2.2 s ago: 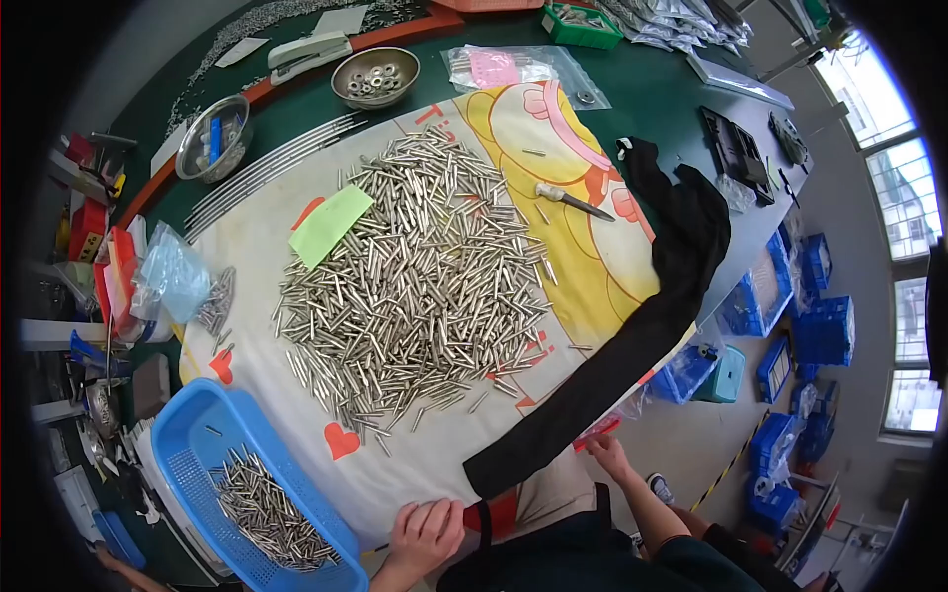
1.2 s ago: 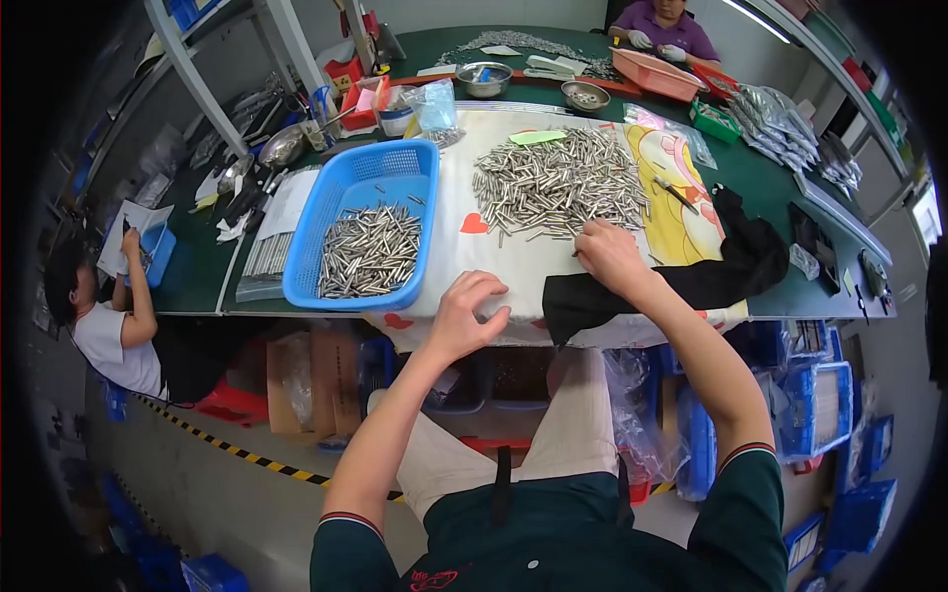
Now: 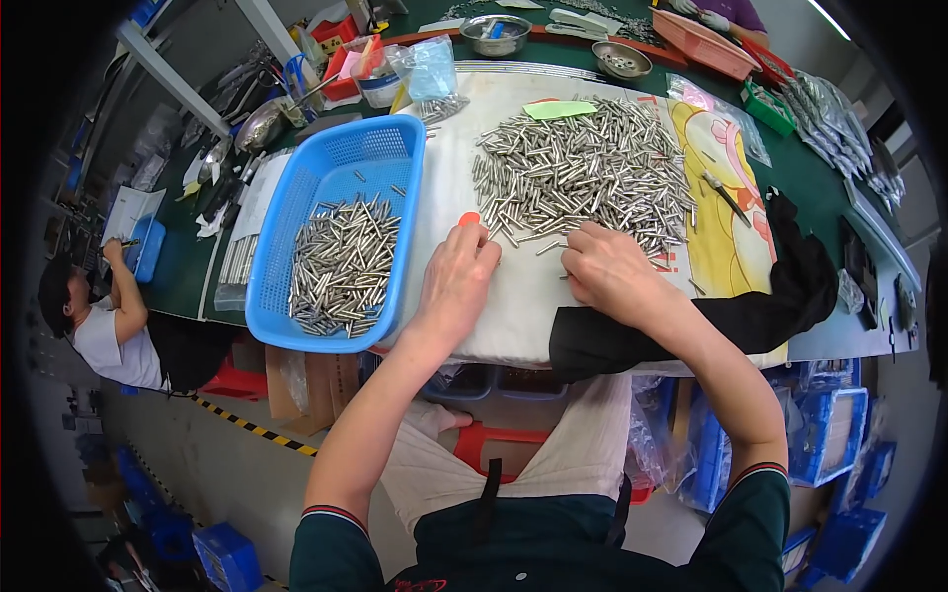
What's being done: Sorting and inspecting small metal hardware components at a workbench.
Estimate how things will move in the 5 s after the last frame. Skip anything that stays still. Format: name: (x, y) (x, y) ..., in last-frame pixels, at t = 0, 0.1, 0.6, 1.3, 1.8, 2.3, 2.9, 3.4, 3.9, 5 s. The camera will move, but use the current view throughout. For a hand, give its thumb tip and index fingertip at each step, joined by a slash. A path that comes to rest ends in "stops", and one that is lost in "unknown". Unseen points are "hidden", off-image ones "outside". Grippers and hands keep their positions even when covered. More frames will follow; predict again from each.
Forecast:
bunch of small metal pins: hidden hidden hidden (530, 242) (531, 231) (549, 201) (549, 221) (554, 222) (554, 219) (570, 239)
left hand: (481, 265)/(487, 260) (477, 266)/(483, 257) (497, 242)/(489, 239) (497, 252)/(502, 247) (496, 235)/(496, 232) (535, 205)/(537, 194) (537, 217)/(541, 211) (543, 221)/(544, 212) (546, 228)/(548, 211) (566, 253)/(568, 191)
right hand: (574, 273)/(582, 270) (565, 259)/(570, 255) (553, 258)/(557, 256) (555, 271)/(559, 268) (557, 248)/(556, 246) (559, 207)/(556, 190) (555, 220)/(556, 224) (557, 219)/(559, 225) (560, 215)/(563, 225) (547, 214)/(566, 239)

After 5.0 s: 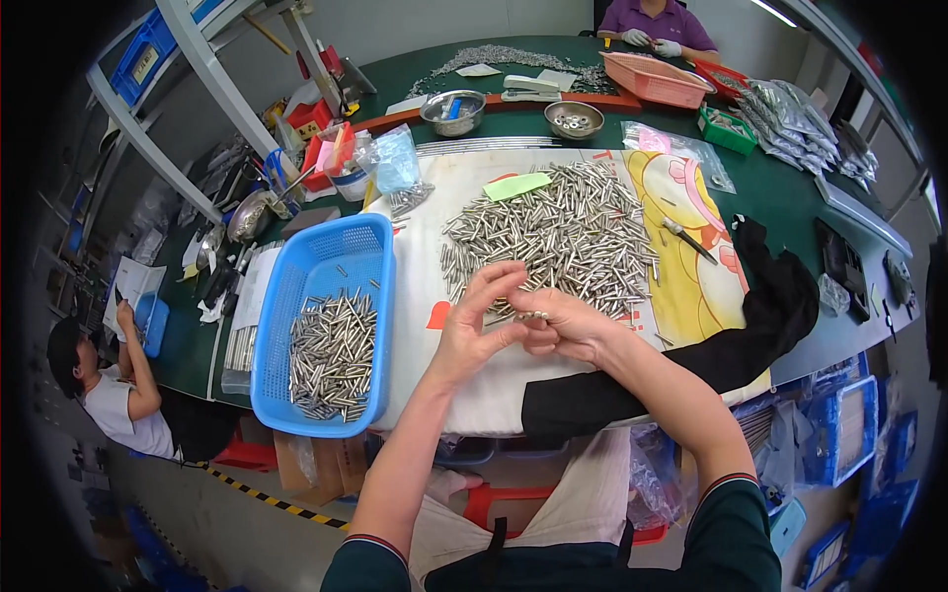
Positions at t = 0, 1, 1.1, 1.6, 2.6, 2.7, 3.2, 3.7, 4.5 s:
bunch of small metal pins: (530, 315) (519, 309) (519, 309) (521, 308) (507, 309) (506, 309) (509, 314) (308, 305) hidden
left hand: (526, 330)/(520, 273) (525, 318)/(540, 308) (525, 318)/(540, 308) (525, 318)/(541, 309) (510, 319)/(524, 308) (510, 319)/(524, 308) (507, 310)/(528, 316) (309, 321)/(307, 311) (479, 303)/(462, 310)
right hand: (507, 295)/(526, 316) (502, 311)/(536, 325) (502, 307)/(535, 325) (505, 302)/(536, 325) (519, 305)/(512, 299) (519, 305)/(512, 299) (535, 277)/(530, 277) (546, 315)/(546, 310) (542, 328)/(545, 321)

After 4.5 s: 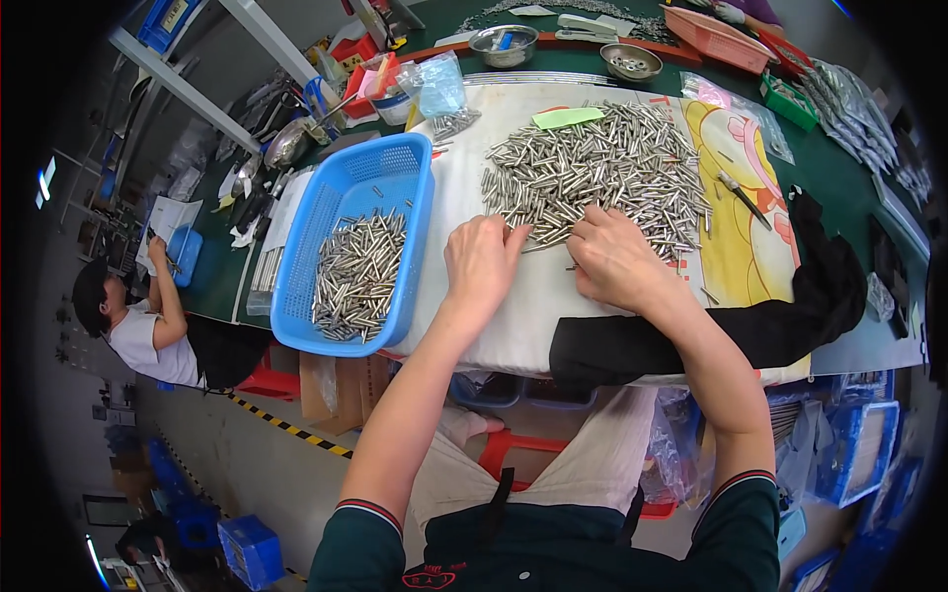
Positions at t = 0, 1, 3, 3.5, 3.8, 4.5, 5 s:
bunch of small metal pins: hidden (537, 240) (548, 224) (551, 223) (551, 237) (546, 248) (548, 251)
left hand: (517, 232)/(499, 239) (518, 246)/(518, 245) unknown
right hand: (582, 266)/(586, 258) (556, 281)/(562, 279) (558, 227)/(547, 213) (557, 225)/(549, 213) (553, 229)/(558, 233) (544, 232)/(548, 235) (546, 232)/(543, 233)

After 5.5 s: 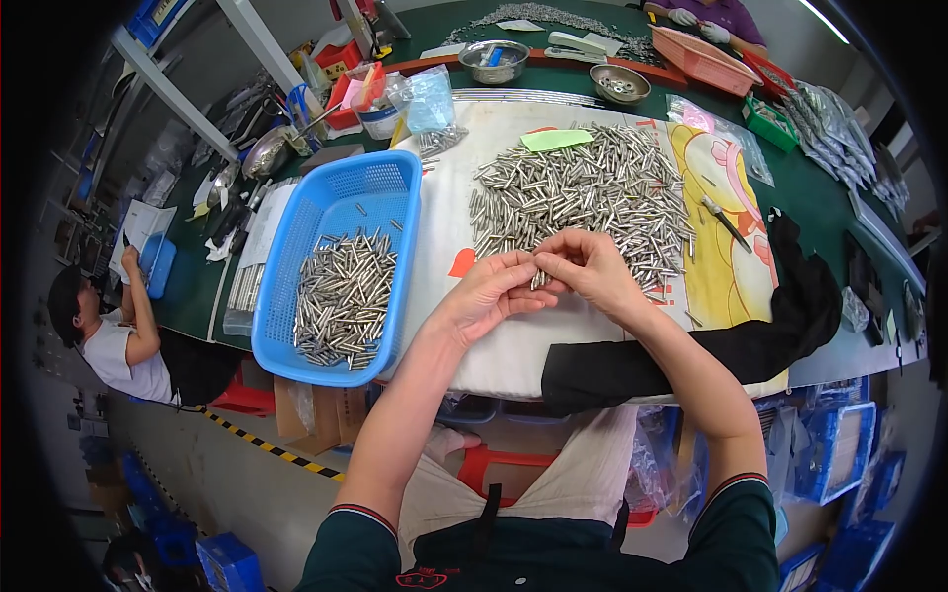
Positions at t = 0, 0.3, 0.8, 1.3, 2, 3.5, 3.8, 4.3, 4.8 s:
deburring knife with taped handle: (727, 226) (727, 226) (727, 226) (727, 226) (727, 226) (729, 212) (643, 336) (615, 339) (617, 338)
bunch of small metal pins: (539, 278) (542, 280) (540, 280) (535, 279) (532, 271) (565, 360) stops
left hand: (526, 262)/(544, 266) (526, 266)/(543, 268) (525, 266)/(543, 267) (524, 262)/(547, 262) (516, 254)/(540, 258) (558, 360)/(555, 357) (551, 358)/(550, 356) stops
right hand: (535, 259)/(534, 259) (534, 263)/(536, 266) (533, 265)/(539, 264) (534, 268)/(540, 264) (531, 275)/(533, 263) (743, 194)/(726, 187) (692, 289)/(657, 342) (662, 293)/(634, 346) (662, 293)/(638, 346)

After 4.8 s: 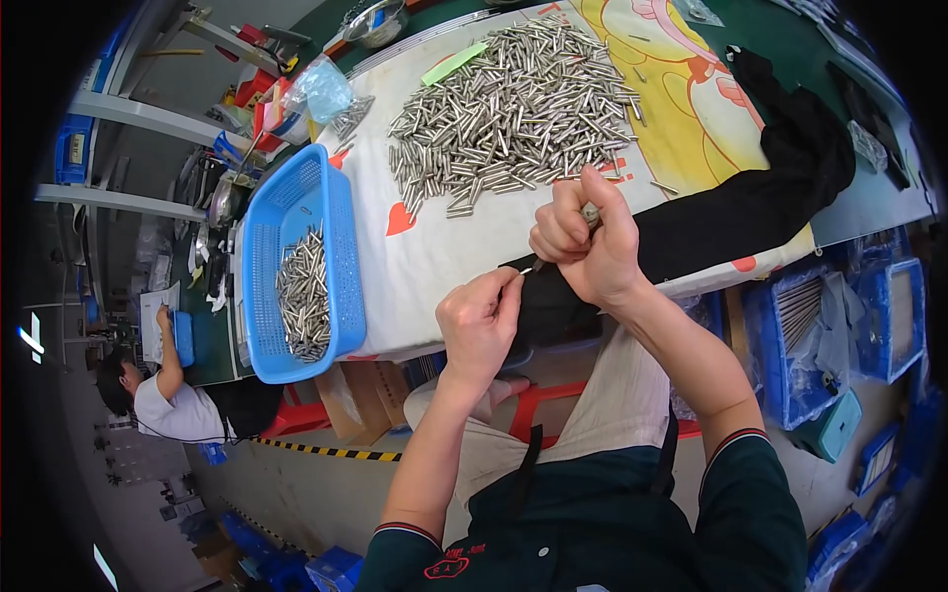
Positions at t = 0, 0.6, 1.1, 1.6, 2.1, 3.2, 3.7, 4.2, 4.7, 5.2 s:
deburring knife with taped handle: (569, 234) (560, 238) (542, 241) (648, 62) (641, 64) (637, 62) (667, 84) stops
bunch of small metal pins: (523, 272) (523, 272) (524, 271) (471, 251) (468, 269) hidden hidden hidden hidden hidden
left hand: (510, 280)/(507, 278) (512, 282)/(508, 282) (516, 279)/(512, 280) (455, 254)/(469, 251) (459, 248)/(482, 237) (420, 239)/(416, 227) (453, 213)/(452, 204) (448, 206)/(447, 201) (456, 206)/(450, 208) (470, 204)/(474, 217)
right hand: (586, 163)/(585, 236) (566, 170)/(571, 238) (512, 194)/(540, 243) (612, 32)/(627, 56) (608, 34)/(622, 56) (600, 37)/(616, 60) (611, 55)/(625, 61) (550, 68)/(554, 63) (502, 135)/(504, 132) (484, 185)/(476, 183)

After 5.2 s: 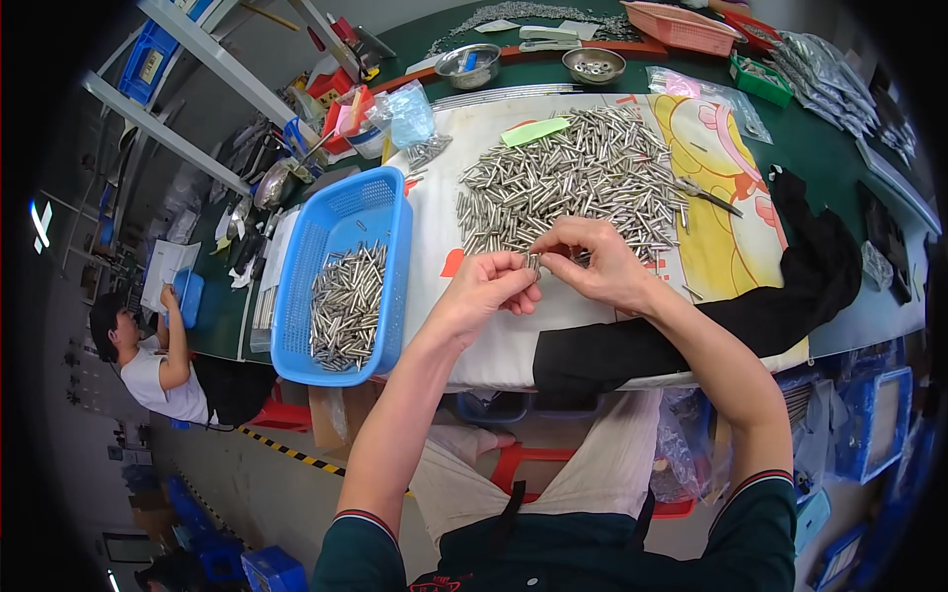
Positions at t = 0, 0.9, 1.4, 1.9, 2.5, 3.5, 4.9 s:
bunch of small metal pins: (532, 263) (536, 265) (556, 222) (547, 222) (510, 209) (545, 218) (540, 216)
left hand: (530, 272)/(530, 284) (530, 275)/(534, 271) (545, 257)/(546, 204) (542, 228)/(549, 200) (497, 201)/(512, 199) (533, 219)/(549, 224) (533, 222)/(541, 209)
right hand: (546, 259)/(539, 255) (539, 261)/(534, 262) (552, 207)/(554, 223) (544, 208)/(549, 219) (563, 268)/(568, 259) (544, 226)/(550, 220) (548, 221)/(542, 206)

